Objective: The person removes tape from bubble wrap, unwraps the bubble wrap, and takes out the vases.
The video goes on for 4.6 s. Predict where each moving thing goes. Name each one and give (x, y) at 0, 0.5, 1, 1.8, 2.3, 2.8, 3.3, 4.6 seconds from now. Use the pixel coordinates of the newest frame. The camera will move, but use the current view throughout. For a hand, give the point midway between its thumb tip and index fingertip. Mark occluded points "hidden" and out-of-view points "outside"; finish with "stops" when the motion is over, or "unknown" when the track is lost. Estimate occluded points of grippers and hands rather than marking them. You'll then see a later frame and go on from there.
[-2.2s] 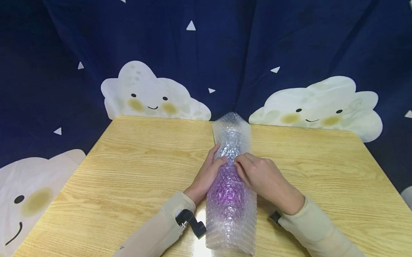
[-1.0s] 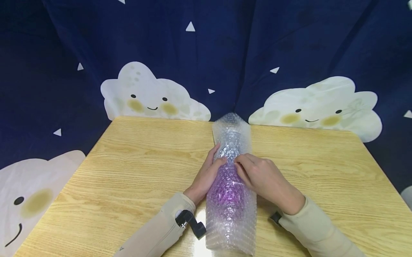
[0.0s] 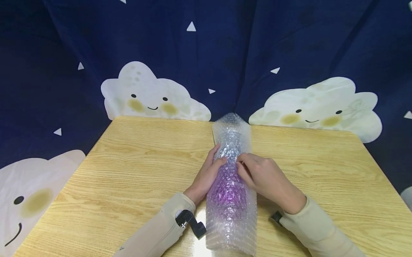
right hand: (240, 164) (241, 163) (243, 161) (245, 160) (248, 159) (249, 159) (248, 158) (247, 154)

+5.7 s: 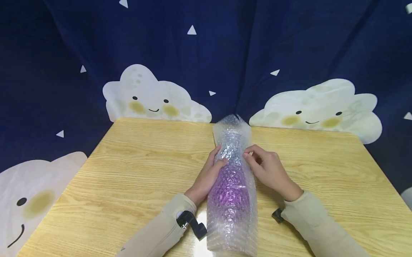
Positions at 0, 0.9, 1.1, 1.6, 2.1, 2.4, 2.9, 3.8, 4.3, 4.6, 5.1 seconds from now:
right hand: (246, 156) (246, 158) (245, 158) (245, 158) (245, 158) (245, 157) (247, 151) (238, 145) (239, 148) stops

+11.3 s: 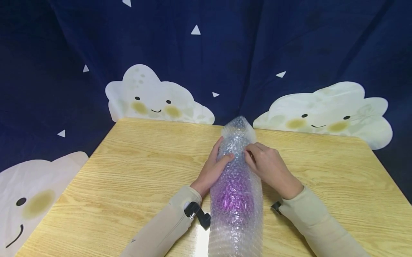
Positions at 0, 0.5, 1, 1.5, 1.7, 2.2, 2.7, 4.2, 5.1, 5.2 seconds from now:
clear bubble wrap around a purple and blue vase: (236, 189) (236, 189) (236, 190) (237, 189) (237, 189) (237, 189) (237, 190) (242, 191) stops
right hand: (247, 152) (248, 152) (251, 151) (259, 150) (260, 149) (260, 150) (260, 150) (267, 165) (272, 168) (273, 169)

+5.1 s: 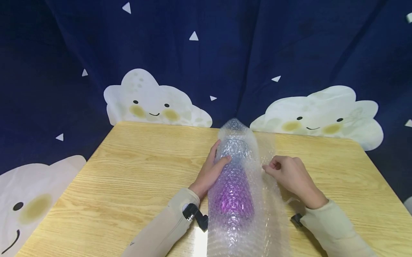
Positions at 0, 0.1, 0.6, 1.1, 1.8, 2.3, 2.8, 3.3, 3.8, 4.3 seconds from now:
right hand: (269, 169) (270, 170) (273, 171) (276, 173) (281, 176) (283, 178) (285, 181) (284, 181) (282, 180) (280, 174)

